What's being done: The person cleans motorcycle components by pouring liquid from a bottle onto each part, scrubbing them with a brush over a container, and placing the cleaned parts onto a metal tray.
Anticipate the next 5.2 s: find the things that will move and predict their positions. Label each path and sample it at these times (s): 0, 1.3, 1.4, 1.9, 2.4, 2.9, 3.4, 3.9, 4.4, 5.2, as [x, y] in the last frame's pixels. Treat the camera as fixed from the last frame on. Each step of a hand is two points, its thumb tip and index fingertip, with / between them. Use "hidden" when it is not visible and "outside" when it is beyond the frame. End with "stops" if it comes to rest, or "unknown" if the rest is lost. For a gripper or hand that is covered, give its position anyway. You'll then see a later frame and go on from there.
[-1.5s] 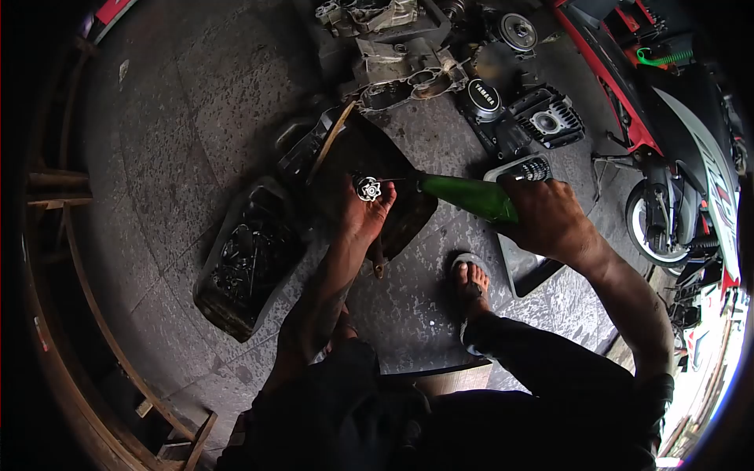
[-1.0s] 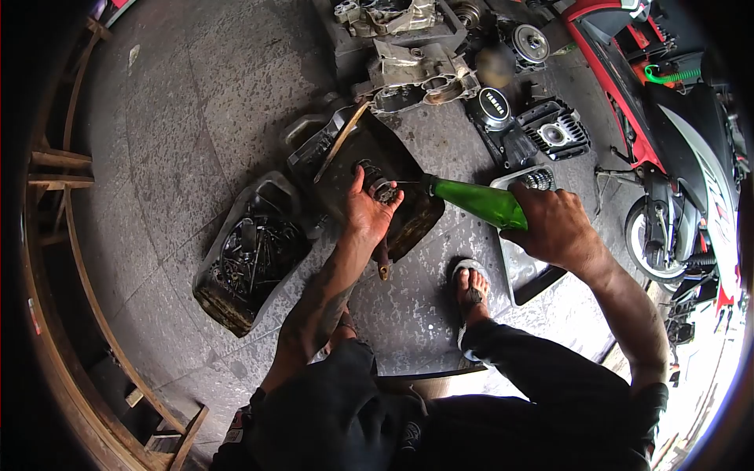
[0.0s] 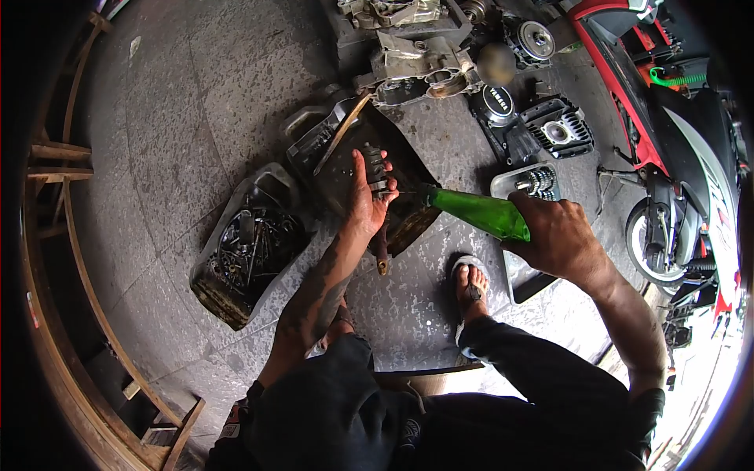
green plastic bottle: [489, 214] [490, 204] [491, 205] [490, 205] [487, 204] [488, 197] [482, 216] [484, 213] [491, 200] [579, 252]
left hand: [351, 153]/[384, 155] [367, 160]/[371, 167] [367, 159]/[372, 167] [368, 161]/[370, 165] [386, 168]/[359, 155] [362, 153]/[382, 161] [357, 155]/[380, 159] [359, 154]/[383, 159] [369, 157]/[394, 165] [399, 184]/[383, 154]
right hand: [513, 238]/[517, 202] [515, 232]/[524, 201] [516, 232]/[524, 201] [515, 233]/[523, 203] [513, 232]/[521, 200] [514, 228]/[520, 193] [509, 238]/[513, 203] [510, 241]/[516, 205] [516, 230]/[522, 193] [553, 272]/[574, 245]

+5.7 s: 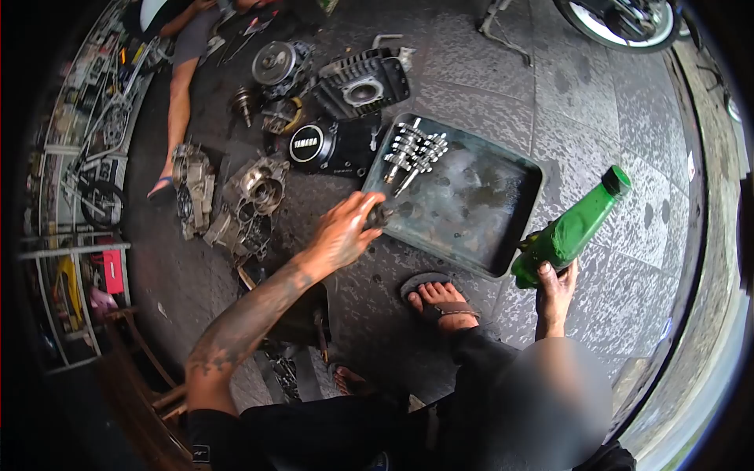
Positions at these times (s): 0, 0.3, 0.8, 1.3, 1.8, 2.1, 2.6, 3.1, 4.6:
green plastic bottle: [565, 233] [569, 228] [569, 227] [561, 227] [547, 229] [540, 236] [472, 244] [354, 287] [344, 299]
dark grooved gear shift drum: [379, 217] [457, 164] [465, 157] [464, 174] [398, 210] [395, 211] [380, 208] stops
left hand: [377, 232]/[378, 198] [465, 178]/[456, 152] [471, 170]/[461, 138] [462, 187]/[450, 170] [382, 220]/[393, 194] [380, 216]/[393, 194] [296, 247]/[298, 235] [261, 395]/[254, 390] [256, 324]/[262, 320]
right hand: [539, 264]/[553, 237] [542, 259]/[555, 236] [540, 264]/[548, 236] [536, 265]/[542, 240] [521, 270]/[529, 242] [508, 277]/[521, 241] [467, 270]/[488, 228] [370, 294]/[362, 268] [319, 352]/[305, 352]

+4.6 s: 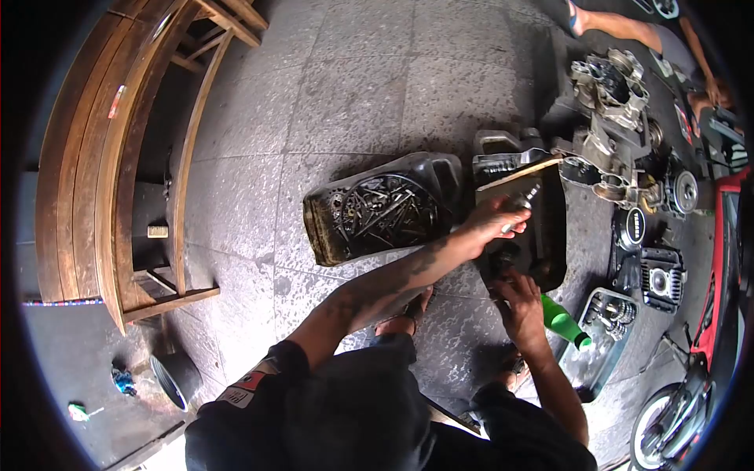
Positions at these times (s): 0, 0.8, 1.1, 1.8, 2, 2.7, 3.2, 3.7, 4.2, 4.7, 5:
paintbrush with reddish handle: [504, 273] [546, 228] [542, 253] [549, 248] [540, 253] [538, 254] [531, 248] [548, 244] [542, 248] stops
steel balancer shaft: [521, 204] [521, 226] [520, 223] [518, 232] [521, 220] [521, 230] [511, 220] [513, 223] [520, 215] [515, 213] [509, 210]
left hand: [530, 212]/[522, 209] [532, 196]/[517, 221] [530, 196]/[517, 221] [536, 223]/[520, 219] [522, 228]/[512, 208] [528, 214]/[525, 223] [512, 202]/[513, 216] [521, 199]/[518, 213] [516, 188]/[523, 211] [517, 189]/[525, 203] [510, 191]/[523, 200]
right hand: [501, 299]/[497, 282] [560, 234]/[561, 231] [542, 253]/[541, 248] [550, 249]/[550, 244] [534, 257]/[534, 252] [540, 253]/[541, 248] [537, 255]/[538, 250] [554, 242]/[554, 238] [545, 246]/[543, 242] [549, 245]/[550, 242] [550, 248]/[549, 246]

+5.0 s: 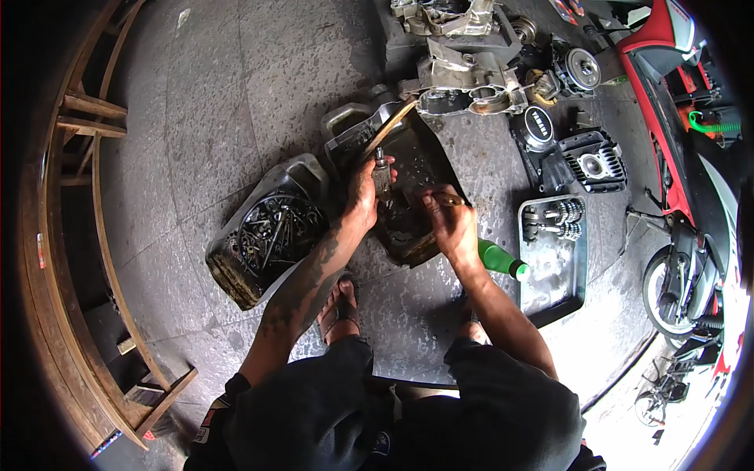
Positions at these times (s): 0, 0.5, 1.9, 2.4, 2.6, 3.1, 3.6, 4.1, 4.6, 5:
paintbrush with reddish handle: [434, 199] [417, 204] [437, 185] [434, 186] [437, 188] [439, 169] [431, 189] [433, 177] [434, 195] [436, 175]
steel balancer shaft: [382, 177] [386, 176] [392, 194] [393, 193] [391, 189] [390, 189] [386, 183] [387, 188] [386, 181] [388, 186]
left hand: [373, 159]/[391, 160] [374, 160]/[395, 164] [385, 164]/[396, 177] [391, 173]/[401, 180] [387, 168]/[394, 170] [391, 174]/[396, 167] [386, 171]/[391, 164] stops
right hand: [430, 197]/[430, 194] [413, 206]/[411, 195] [441, 182]/[441, 175] [437, 185]/[438, 181] [438, 188]/[439, 184] [438, 168]/[440, 166] [429, 190]/[433, 187] [434, 175]/[435, 172] [433, 195]/[437, 192] [438, 177]/[440, 174]

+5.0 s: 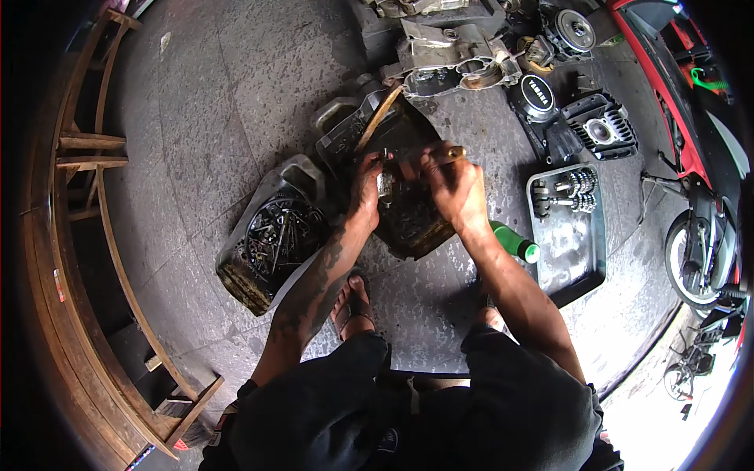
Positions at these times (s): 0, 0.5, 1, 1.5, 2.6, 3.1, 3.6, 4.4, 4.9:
green plastic bottle: [511, 240] [511, 240] [511, 240] [511, 240] [511, 240] [497, 238] [474, 233] [457, 212] [477, 200]
paintbrush with reddish handle: [429, 159] [431, 182] [425, 183] [430, 185] [408, 232] stops
steel balancer shaft: [384, 177] [382, 176] [380, 169] [390, 175] [378, 183] [390, 190] [394, 187] [397, 194] [399, 192]
left hand: [380, 162]/[386, 155] [388, 160]/[382, 155] [379, 157]/[381, 151] [381, 157]/[381, 152] [361, 144]/[380, 151] [383, 146]/[395, 151] [392, 148]/[411, 149] [400, 157]/[423, 158] [399, 156]/[422, 160]
right hand: [428, 161]/[431, 157] [425, 183]/[430, 176] [420, 183]/[422, 178] [426, 185]/[429, 179] [496, 281]/[492, 279] [481, 244]/[505, 213] [497, 242]/[498, 195] [485, 224]/[493, 174] [488, 219]/[500, 173]

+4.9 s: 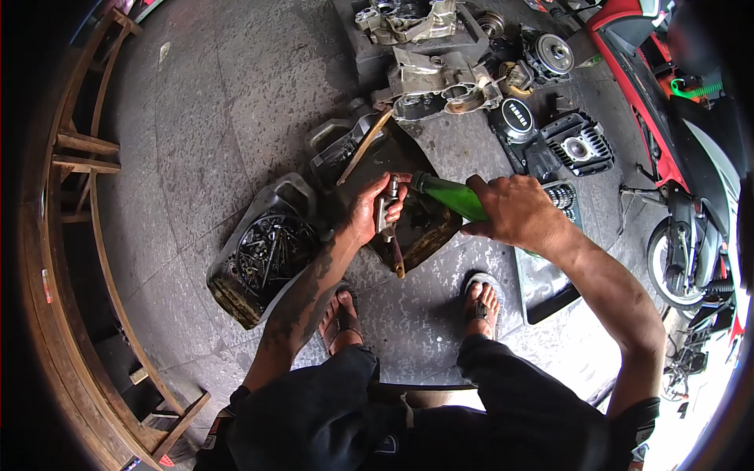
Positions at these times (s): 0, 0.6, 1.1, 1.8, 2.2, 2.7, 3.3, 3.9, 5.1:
green plastic bottle: [462, 199] [467, 208] [476, 206] [485, 220] [494, 219] [496, 218] [488, 226] [490, 225] [498, 225]
steel balancer shaft: [388, 208] [400, 206] [397, 201] [390, 194] [388, 193] [370, 197] [376, 195] [383, 198] [390, 190]
left hand: [388, 175]/[409, 179] [392, 180]/[390, 177] [392, 182]/[384, 178] [373, 172]/[372, 169] [365, 168]/[370, 163] [364, 166]/[381, 152] [367, 163]/[379, 144] [375, 165]/[371, 155] [371, 166]/[368, 160]
right hand: [471, 230]/[481, 189] [478, 238]/[488, 195] [478, 237]/[485, 192] [484, 243]/[492, 206] [493, 247]/[503, 211] [482, 242]/[487, 200] [487, 251]/[490, 209] [491, 251]/[496, 214] [493, 245]/[499, 211]

